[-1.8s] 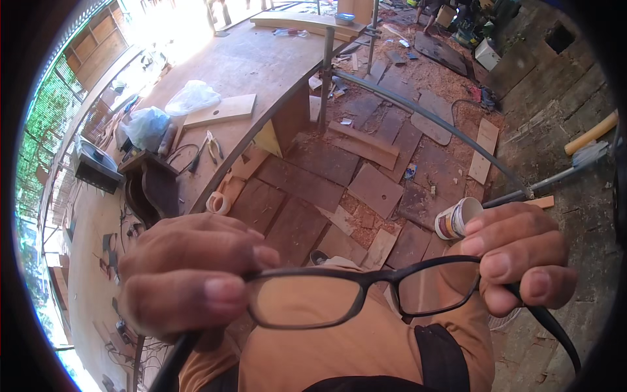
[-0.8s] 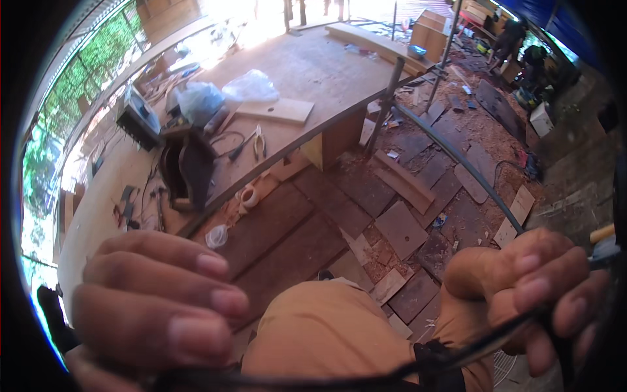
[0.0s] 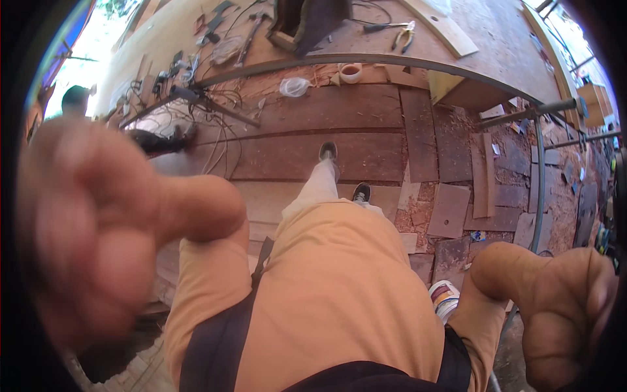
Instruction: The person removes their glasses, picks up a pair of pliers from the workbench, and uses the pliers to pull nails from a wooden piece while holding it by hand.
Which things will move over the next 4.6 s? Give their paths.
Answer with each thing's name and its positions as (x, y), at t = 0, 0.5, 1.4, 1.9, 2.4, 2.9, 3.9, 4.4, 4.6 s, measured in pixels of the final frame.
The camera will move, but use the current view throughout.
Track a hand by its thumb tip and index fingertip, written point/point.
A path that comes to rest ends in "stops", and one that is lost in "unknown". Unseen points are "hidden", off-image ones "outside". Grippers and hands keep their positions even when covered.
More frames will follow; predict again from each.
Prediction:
yellow-handled pliers: (404, 37) (404, 37) (404, 37) (404, 37) (404, 37) (410, 43) (291, 52) (297, 59) (300, 65)
dark curved wooden piece: (306, 20) (306, 20) (305, 25) (309, 23) (328, 22) (328, 22) (337, 32) (341, 44) (335, 43)
left hand: (46, 170)/(56, 98) (244, 45)/(242, 46) (305, 56)/(307, 64) (308, 62)/(310, 70) (332, 67)/(331, 74) (326, 64)/(326, 70) (296, 76)/(295, 77) (297, 83)/(293, 73) (301, 87)/(300, 82)

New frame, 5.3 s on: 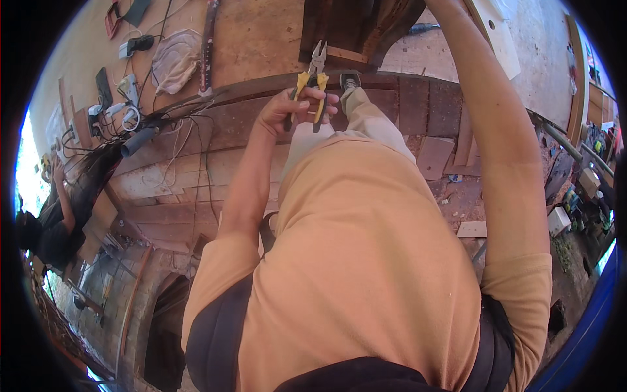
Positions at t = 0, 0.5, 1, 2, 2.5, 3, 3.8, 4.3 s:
yellow-handled pliers: (312, 80) (312, 75) (320, 83) (332, 82) (333, 81) (331, 81) (301, 112) (307, 82)
left hand: (308, 105)/(324, 94) (320, 103)/(304, 82) (331, 100)/(323, 93) (328, 102)/(342, 95) (319, 86)/(352, 91) (339, 97)/(351, 97) (304, 139)/(313, 126) (305, 99)/(325, 98)

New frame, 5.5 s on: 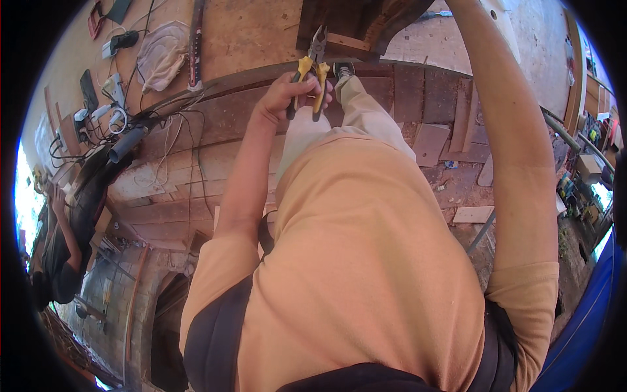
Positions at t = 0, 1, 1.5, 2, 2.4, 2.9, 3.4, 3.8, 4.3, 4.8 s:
yellow-handled pliers: (312, 71) (344, 79) (341, 83) (346, 81) (346, 82) (348, 84) (344, 84) (347, 80) (345, 81) (340, 73)
dark curved wooden piece: (353, 24) hidden hidden (354, 23) (360, 11) (359, 15) (357, 17) (361, 11) outside outside
left hand: (316, 83)/(323, 87) (346, 97)/(358, 98) (343, 103)/(351, 104) (346, 93)/(350, 100) (345, 91)/(351, 100) (337, 80)/(343, 100) (325, 75)/(337, 98) (346, 95)/(349, 94) (347, 96)/(351, 93) (349, 114)/(328, 71)

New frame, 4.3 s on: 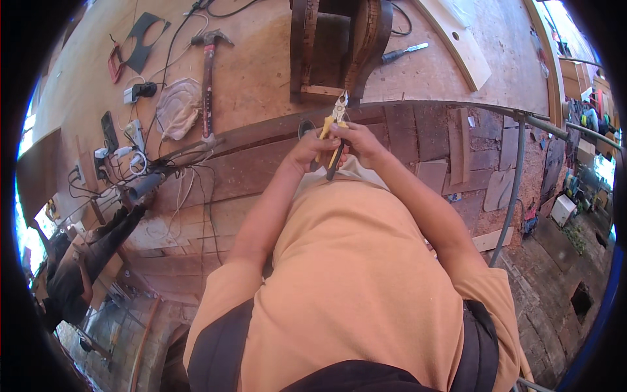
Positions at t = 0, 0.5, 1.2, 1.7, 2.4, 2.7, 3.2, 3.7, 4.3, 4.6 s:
yellow-handled pliers: (334, 127) (330, 121) (331, 127) (279, 166) (310, 157) (332, 139) (338, 134) (337, 132) (341, 133) (344, 132)
dark curved wooden piece: (337, 47) (337, 47) (330, 51) (327, 65) (329, 79) stops
left hand: (338, 141)/(342, 138) (342, 157)/(319, 121) (346, 155)/(344, 134) (289, 187)/(274, 173) (319, 181)/(324, 167) (337, 160)/(345, 152) (335, 149)/(349, 146) (333, 146)/(347, 146) (331, 138)/(350, 144) (341, 135)/(352, 144)
right hand: (336, 126)/(334, 139) (320, 104)/(313, 117) outside outside outside outside outside outside outside outside

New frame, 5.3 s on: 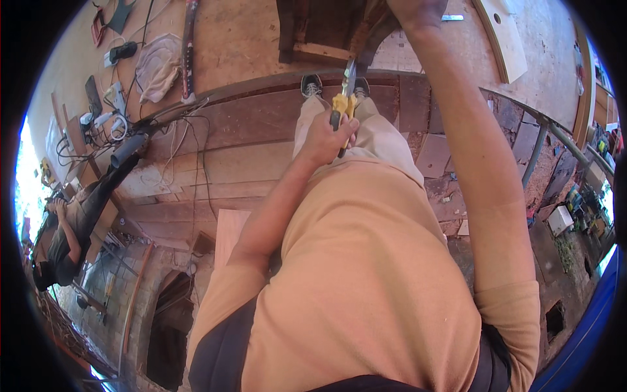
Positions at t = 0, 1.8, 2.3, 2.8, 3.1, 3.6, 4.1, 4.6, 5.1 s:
yellow-handled pliers: (344, 104) (293, 97) (295, 81) (323, 100) (329, 91) (339, 95) (330, 93) (342, 94) (340, 94)
left hand: (357, 122)/(346, 129) (311, 121)/(307, 120) (315, 103)/(306, 109) (335, 126)/(326, 129) (340, 115)/(330, 117) (341, 104)/(349, 111) (328, 93)/(340, 109) (341, 95)/(352, 106) (351, 102)/(349, 112)

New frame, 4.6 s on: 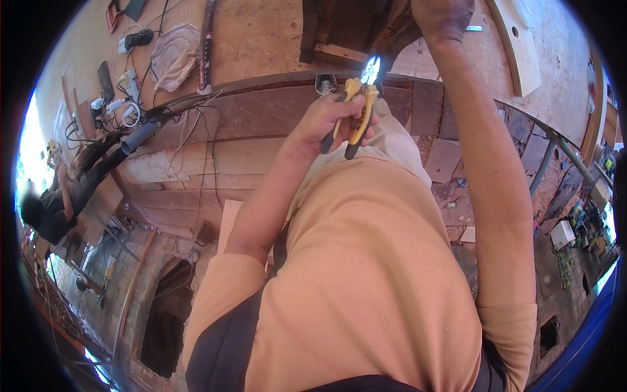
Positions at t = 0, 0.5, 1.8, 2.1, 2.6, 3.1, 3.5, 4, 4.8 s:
yellow-handled pliers: (360, 97) (357, 97) (353, 96) (352, 96) (353, 94) (343, 91) (352, 94) (349, 95) (351, 87)
left hand: (358, 98)/(368, 110) (367, 106)/(365, 115) (361, 121)/(352, 123) (367, 112)/(356, 120) (372, 107)/(359, 118) (352, 115)/(341, 112) (369, 109)/(362, 113) (363, 112)/(355, 113) (368, 106)/(352, 116)

